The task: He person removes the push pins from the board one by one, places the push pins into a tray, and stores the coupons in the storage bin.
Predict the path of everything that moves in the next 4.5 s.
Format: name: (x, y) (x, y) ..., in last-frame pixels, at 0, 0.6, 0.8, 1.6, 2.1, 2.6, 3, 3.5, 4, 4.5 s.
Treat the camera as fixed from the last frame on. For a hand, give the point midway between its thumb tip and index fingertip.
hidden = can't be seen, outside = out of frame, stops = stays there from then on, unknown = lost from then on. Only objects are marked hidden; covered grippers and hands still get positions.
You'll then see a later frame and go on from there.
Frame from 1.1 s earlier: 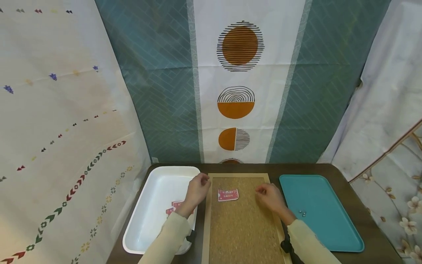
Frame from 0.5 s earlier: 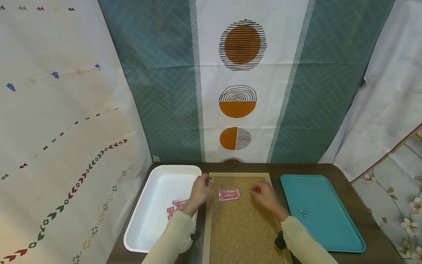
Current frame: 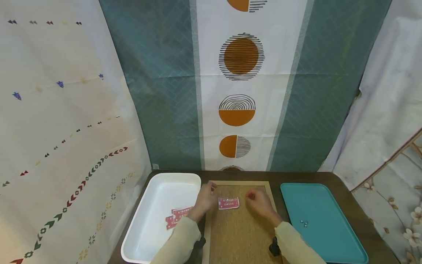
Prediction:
left hand: (216, 190) (218, 192) (219, 193) (219, 195) (220, 197) (221, 198) (221, 200) stops
right hand: (245, 198) (237, 197) (235, 196) (230, 197) (227, 199) stops

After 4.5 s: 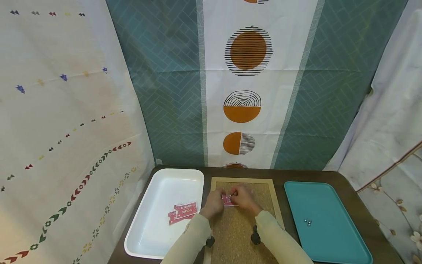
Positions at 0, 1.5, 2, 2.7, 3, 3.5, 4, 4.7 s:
silver push pin: (231, 196) (231, 195) (232, 195) (232, 195) (235, 196) (238, 196) (241, 199) (251, 198)
right hand: (229, 197) (229, 196) (229, 197) (229, 197) (233, 197) (236, 196) (238, 201) (248, 200)

